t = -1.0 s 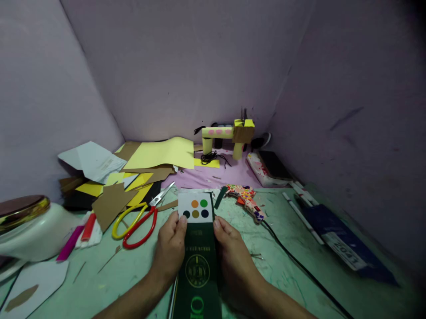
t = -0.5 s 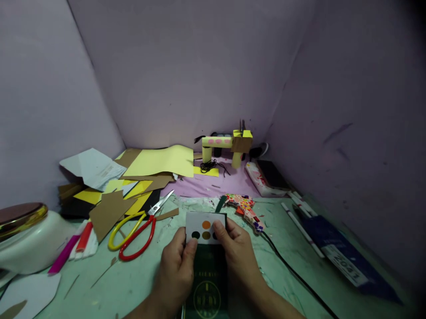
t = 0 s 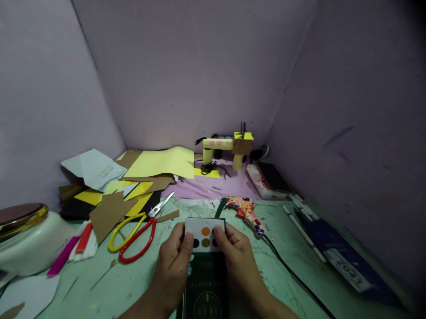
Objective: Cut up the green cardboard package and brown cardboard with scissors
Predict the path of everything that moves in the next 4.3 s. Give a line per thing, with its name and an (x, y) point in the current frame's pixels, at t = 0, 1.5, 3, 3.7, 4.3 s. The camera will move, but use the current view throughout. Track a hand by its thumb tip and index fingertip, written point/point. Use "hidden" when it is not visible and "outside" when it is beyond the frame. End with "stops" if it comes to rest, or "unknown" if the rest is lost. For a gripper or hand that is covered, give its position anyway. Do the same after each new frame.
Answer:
green cardboard package with colored dots: (205, 276) (185, 277) (198, 236) (202, 248) (216, 281)
right hand: (212, 225)/(209, 238) (181, 277)/(178, 275) (201, 252)/(202, 262) (209, 236)/(206, 236) (214, 228)/(213, 225)

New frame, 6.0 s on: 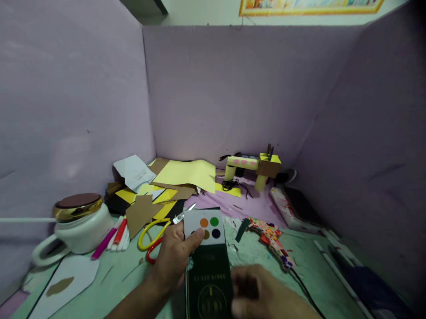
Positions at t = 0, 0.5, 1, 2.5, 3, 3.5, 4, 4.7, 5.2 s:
green cardboard package with colored dots: (208, 273) (222, 272) (219, 270) (252, 291) (254, 292) (259, 297) (263, 307) (272, 287) (246, 265)
scissors with red and yellow handles: (169, 226) (169, 226) (169, 226) (169, 226) (171, 225) (162, 242) (174, 248) (199, 276) (181, 271)
left hand: (211, 227)/(210, 227) (225, 248)/(229, 252) (218, 239)/(221, 244) (202, 232)/(203, 233) (162, 240)/(171, 219) (173, 238)/(174, 232) (185, 245)/(187, 236) (212, 300)/(213, 274) (210, 282)/(197, 258)
right hand: (231, 313)/(230, 294) (221, 239)/(224, 251) (218, 238)/(217, 239) (229, 243)/(230, 250) (234, 240)/(234, 246) (234, 247)/(234, 256) (233, 255)/(233, 262) (229, 306)/(225, 317) (216, 283)/(210, 285)

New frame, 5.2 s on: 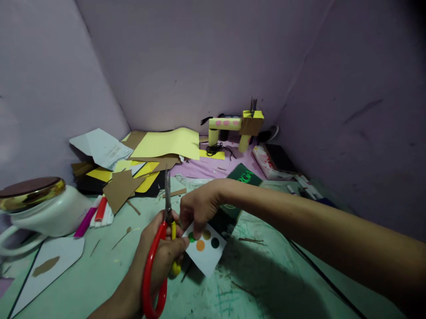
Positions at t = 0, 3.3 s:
green cardboard package with colored dots: (225, 215) (212, 204)
right hand: (198, 235)/(192, 237) (215, 232)/(213, 219)

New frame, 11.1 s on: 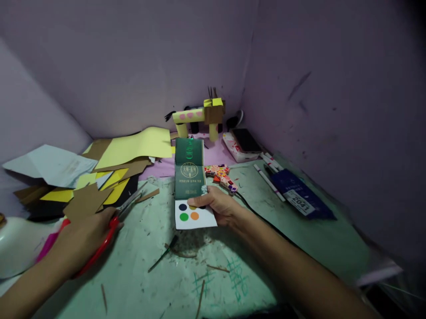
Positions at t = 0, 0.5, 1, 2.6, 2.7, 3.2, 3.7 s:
green cardboard package with colored dots: (191, 182) (174, 223) (160, 231) (193, 225) (192, 227) (193, 235) (194, 236)
scissors with red and yellow handles: (127, 264) (103, 226) (103, 226) hidden hidden (118, 234) (118, 236)
right hand: (187, 207)/(187, 198) (182, 265)/(177, 246) (170, 236)/(169, 204) (178, 199)/(187, 199) (178, 200)/(188, 201) (177, 209)/(180, 207) (177, 208)/(180, 207)

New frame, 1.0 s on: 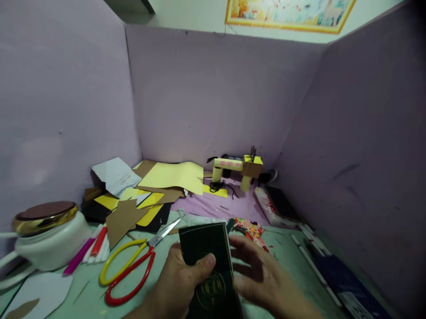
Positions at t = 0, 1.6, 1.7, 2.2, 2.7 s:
green cardboard package with colored dots: (213, 285) (251, 294) (251, 297) (250, 308) (252, 310)
scissors with red and yellow handles: (145, 251) hidden hidden (179, 271) (180, 274)
right hand: (229, 298)/(216, 253) (239, 256)/(240, 257) (240, 257)/(242, 260) (234, 267)/(233, 264) (236, 265)/(234, 264)

